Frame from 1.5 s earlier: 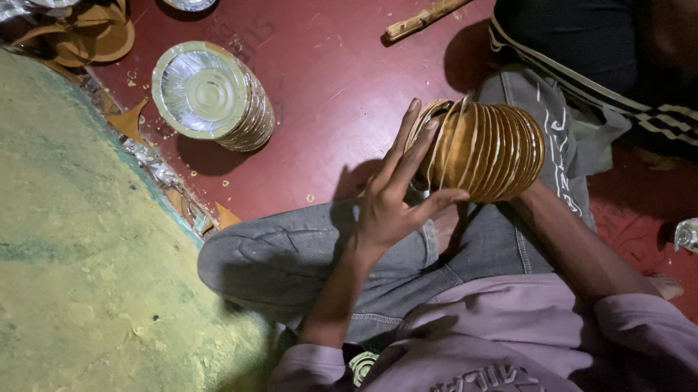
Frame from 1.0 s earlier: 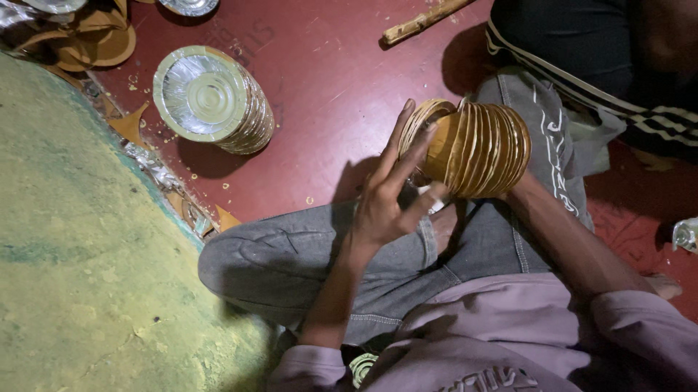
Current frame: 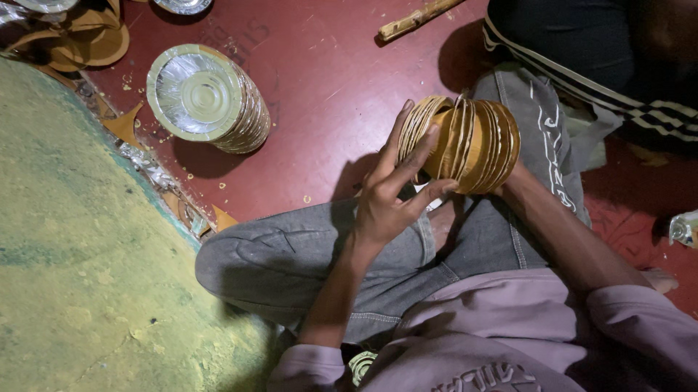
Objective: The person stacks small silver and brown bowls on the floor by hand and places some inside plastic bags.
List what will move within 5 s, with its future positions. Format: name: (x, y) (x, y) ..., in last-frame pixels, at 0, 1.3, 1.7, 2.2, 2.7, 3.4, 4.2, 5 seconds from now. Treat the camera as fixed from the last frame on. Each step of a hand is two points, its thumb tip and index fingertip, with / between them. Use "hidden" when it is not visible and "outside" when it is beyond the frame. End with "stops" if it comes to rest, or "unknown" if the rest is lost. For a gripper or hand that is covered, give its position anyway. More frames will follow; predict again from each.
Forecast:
small stack of silver and brown bowls: (425, 139) (392, 149) (335, 160) (354, 154) stops
short stack of silver and brown bowls: (482, 146) (424, 150) (350, 77) (352, 89) stops
clear plastic bag: hidden hidden hidden (598, 122) (404, 138) (411, 124) (384, 171) (386, 148)
left hand: (454, 192)/(436, 133) (386, 174)/(354, 122) (314, 164)/(298, 148) (330, 158)/(303, 151) (399, 178)/(402, 152) (377, 177)/(381, 153) (376, 161)/(366, 153) (335, 169)/(333, 168)
right hand: (453, 127)/(447, 121) (438, 135)/(434, 124) (378, 84)/(387, 76) (578, 125)/(596, 120) (417, 100)/(412, 111) (457, 92)/(453, 99) (390, 172)/(389, 163) (430, 135)/(425, 133)

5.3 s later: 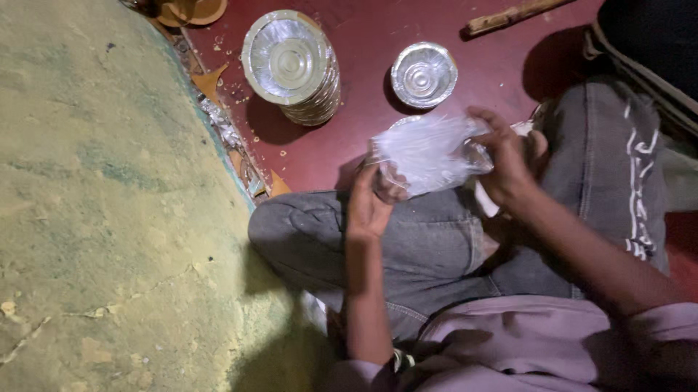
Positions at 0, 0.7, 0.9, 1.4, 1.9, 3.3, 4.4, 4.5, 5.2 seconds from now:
small stack of silver and brown bowls: (412, 133) (433, 160) (427, 166) (455, 210) (445, 191) (460, 207) (523, 238) hidden hidden
clear plastic bag: (430, 152) (431, 167) (426, 173) (449, 202) (441, 180) (460, 195) (543, 209) hidden hidden
left hand: (374, 153)/(381, 154) (406, 163)/(399, 145) (399, 159)/(404, 167) (447, 175)/(450, 157) (422, 152)/(429, 147) (453, 172)/(453, 163) (398, 151)/(402, 144) (390, 141)/(393, 134) (377, 151)/(383, 145)
right hand: (472, 142)/(467, 117) (463, 192)/(449, 166) (451, 209)/(439, 193) (462, 152)/(448, 160) (434, 183)/(440, 145) (444, 150)/(445, 162) (510, 220)/(498, 202) (574, 230)/(565, 207) (323, 37)/outside

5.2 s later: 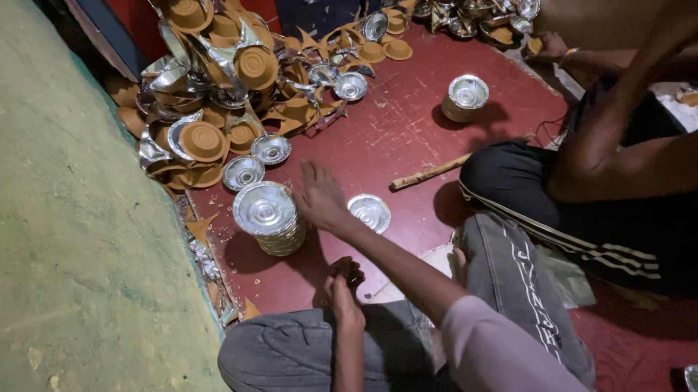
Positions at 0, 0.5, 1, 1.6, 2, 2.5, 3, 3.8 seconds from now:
stack of silver and brown bowls: (266, 212) (262, 228) (364, 233) (399, 240) (399, 241) (397, 242) (390, 241) (379, 241)
small stack of silver and brown bowls: hidden hidden (303, 246) (340, 252) (349, 252) (351, 251) (349, 248) (344, 247)
left hand: (343, 265)/(348, 260) (353, 264)/(355, 262) (353, 264)/(357, 258) (372, 269)/(353, 231) (363, 265)/(362, 238) (375, 266)/(360, 238) (384, 268)/(366, 239) (372, 265)/(369, 238)
right hand: (296, 188)/(304, 166) (270, 221)/(277, 205) (389, 235)/(383, 216) (411, 242)/(405, 227) stops

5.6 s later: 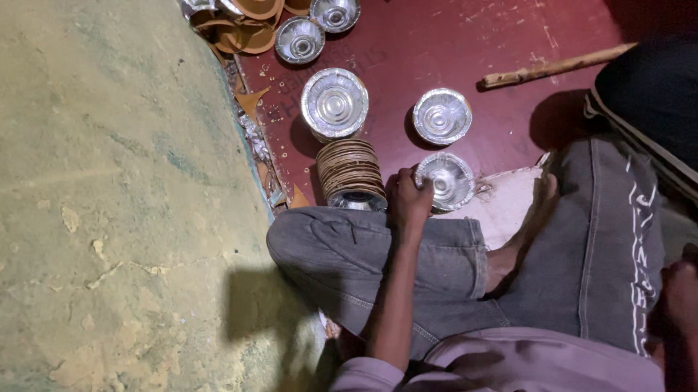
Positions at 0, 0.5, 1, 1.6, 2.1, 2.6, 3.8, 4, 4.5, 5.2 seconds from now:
small stack of silver and brown bowls: (444, 181) (427, 169) (427, 169) (427, 169) (427, 169) (427, 169) (492, 186) (447, 177) (462, 233) (457, 207)
clear plastic bag: hidden hidden (526, 186) (463, 166) (440, 170) (448, 183) (505, 177) (450, 182) (465, 222) (454, 193)
left hand: (429, 179)/(420, 172) (432, 185)/(403, 170) (463, 187)/(478, 164) (452, 171)/(443, 157) (447, 177)/(440, 182) (427, 166)/(420, 174) (464, 194)/(458, 176) (437, 184)/(430, 174) (471, 210)/(471, 192) (434, 186)/(434, 183)
right hand: (659, 243)/(663, 249) (634, 232)/(637, 234) (512, 182)/(510, 168) (486, 167)/(482, 164) (480, 168)/(484, 156) (493, 180)/(495, 177) (530, 157)/(519, 157) (484, 216)/(470, 195) (477, 192)/(470, 185) (461, 192)/(457, 172)

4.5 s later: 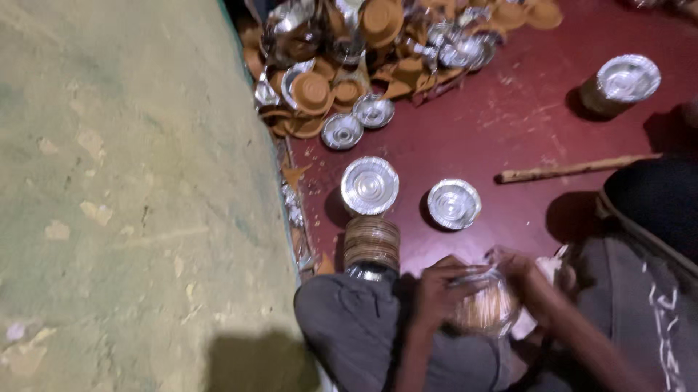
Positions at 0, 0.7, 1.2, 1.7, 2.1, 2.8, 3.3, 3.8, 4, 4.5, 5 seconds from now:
small stack of silver and brown bowls: (482, 302) (479, 275) (462, 231) (491, 281) (498, 279) (500, 305) (488, 303) (480, 301) (480, 300) (492, 318) (509, 328)
clear plastic bag: (482, 294) (472, 265) (473, 233) (478, 272) (482, 265) (484, 294) (479, 291) (472, 290) (476, 289) (491, 303) (508, 316)
left hand: (489, 282)/(489, 265) (454, 256)/(454, 253) (457, 248)/(460, 251) (466, 251)/(467, 246) (474, 259)/(468, 244) (475, 250)/(466, 257) (471, 253)/(466, 260) (445, 265)/(440, 267) (453, 260)/(451, 267) (481, 266)/(483, 265) (500, 285)/(506, 279)
right hand: (493, 267)/(486, 260) (479, 264)/(476, 246) (500, 228)/(498, 218) (475, 246)/(472, 257) (485, 249)/(483, 251) (477, 268)/(475, 267) (473, 264)/(468, 256) (490, 295)/(489, 282) (504, 302)/(502, 291) (489, 298)/(492, 279) (510, 267)/(504, 273)

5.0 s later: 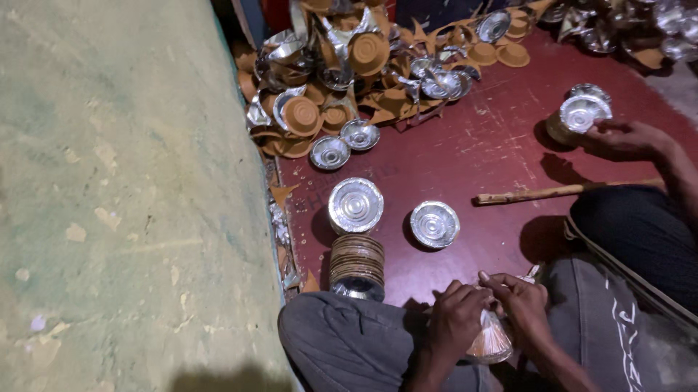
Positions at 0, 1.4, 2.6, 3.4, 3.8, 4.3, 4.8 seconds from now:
stack of silver and brown bowls: (357, 267) (357, 267) hidden (489, 261) (481, 258) (475, 255) (472, 255)
left hand: (479, 298)/(484, 292) (398, 259)/(407, 246) (374, 245)/(388, 241) (451, 269)/(443, 234) (459, 274)/(447, 237) (459, 274)/(449, 238) (460, 277)/(453, 243)
right hand: (488, 281)/(483, 288) (532, 307)/(572, 268) unknown

